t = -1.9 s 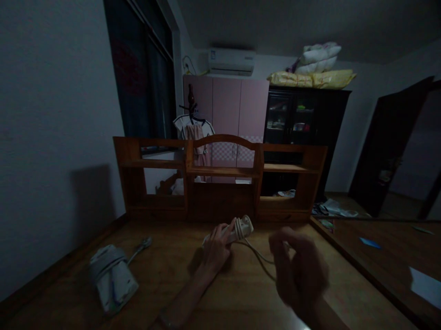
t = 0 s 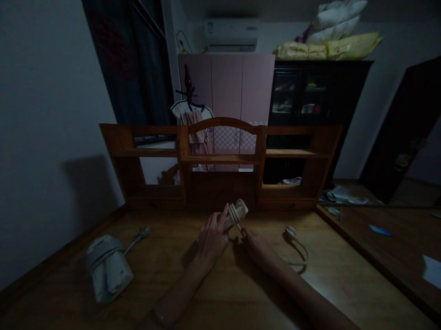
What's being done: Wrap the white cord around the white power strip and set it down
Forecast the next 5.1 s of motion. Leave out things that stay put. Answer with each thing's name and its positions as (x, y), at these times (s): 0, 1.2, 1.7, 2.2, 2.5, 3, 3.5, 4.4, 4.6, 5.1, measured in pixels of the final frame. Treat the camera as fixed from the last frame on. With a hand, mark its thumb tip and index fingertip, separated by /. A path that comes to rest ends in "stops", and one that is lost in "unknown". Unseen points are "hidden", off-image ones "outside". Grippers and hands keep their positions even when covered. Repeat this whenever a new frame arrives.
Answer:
white power strip with white cord: (225, 222) (212, 222) (237, 236) (254, 257) (253, 256) (244, 243) (234, 227) (212, 220) (215, 222) (222, 225)
left hand: (227, 227)/(228, 206) (214, 228)/(217, 207) (234, 240)/(250, 225) (252, 257)/(265, 245) (247, 255)/(260, 245) (239, 245)/(250, 230) (235, 233)/(239, 213) (210, 225)/(217, 205) (213, 224)/(222, 206) (221, 227)/(231, 211)
right hand: (246, 240)/(242, 233) (246, 238)/(253, 243) (262, 229)/(271, 237) (272, 215)/(282, 227) (270, 214)/(278, 228) (266, 217)/(260, 214) (260, 235)/(253, 226) (235, 263)/(229, 257) (239, 259)/(228, 249) (246, 244)/(241, 234)

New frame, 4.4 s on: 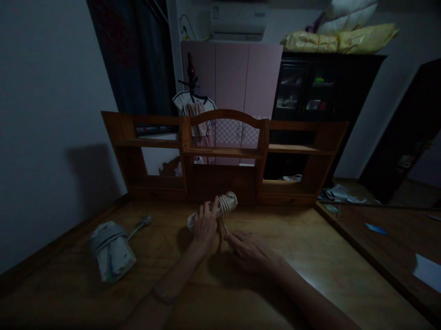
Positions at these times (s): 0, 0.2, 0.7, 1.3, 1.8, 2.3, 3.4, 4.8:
white power strip with white cord: (213, 211) (215, 212) (222, 216) (244, 233) (244, 235) (244, 236) (247, 233) (240, 229)
left hand: (210, 216)/(218, 197) (214, 215)/(223, 198) (221, 218)/(231, 203) (242, 233)/(250, 225) (243, 235)/(251, 227) (243, 237)/(250, 229) (249, 244)/(250, 222) (243, 225)/(239, 217)
right hand: (234, 252)/(228, 246) (237, 248)/(228, 239) (245, 235)/(240, 225) (256, 218)/(256, 212) (255, 222)/(254, 220) (252, 220)/(253, 224) (261, 208)/(253, 212) (249, 222)/(245, 224)

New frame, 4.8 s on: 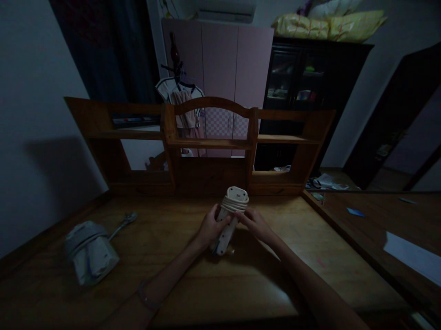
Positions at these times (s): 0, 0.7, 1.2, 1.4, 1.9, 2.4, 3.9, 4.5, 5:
white power strip with white cord: (229, 221) (231, 225) (235, 235) (235, 235) (232, 236) (229, 228) (240, 224) (299, 215) (299, 212)
left hand: (231, 216)/(228, 208) (230, 213)/(232, 206) (231, 214)/(235, 210) (231, 216)/(236, 212) (229, 213)/(236, 214) (225, 210)/(229, 210) (236, 216)/(232, 207) (241, 223)/(239, 222) (239, 226)/(238, 229)
right hand: (237, 214)/(234, 215) (238, 215)/(234, 212) (237, 218)/(244, 228) (238, 219)/(244, 228) (243, 209)/(245, 226) (244, 206)/(244, 213) (246, 206)/(248, 199) (301, 196)/(300, 197) unknown

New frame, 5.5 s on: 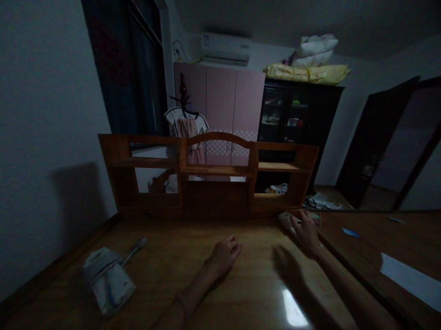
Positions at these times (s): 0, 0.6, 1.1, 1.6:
left hand: (240, 246)/(239, 254) (111, 265)/(108, 254) (124, 261)/(101, 253) unknown
right hand: (292, 217)/(291, 215) (263, 244)/(258, 243) (257, 247)/(253, 244) (257, 249)/(252, 246)

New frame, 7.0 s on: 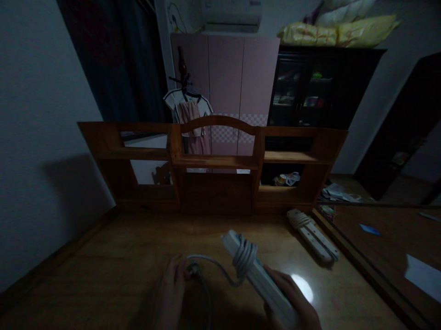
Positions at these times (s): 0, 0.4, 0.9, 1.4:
white power strip with gray cord and blue sockets: (260, 279) (259, 267) (251, 301) (264, 274)
left hand: (184, 267)/(192, 260) (245, 295)/(250, 292) (207, 265)/(211, 272) (209, 272)/(215, 249)
right hand: (275, 301)/(269, 267) (271, 295)/(265, 260) outside/(258, 293) (268, 297)/(269, 266)

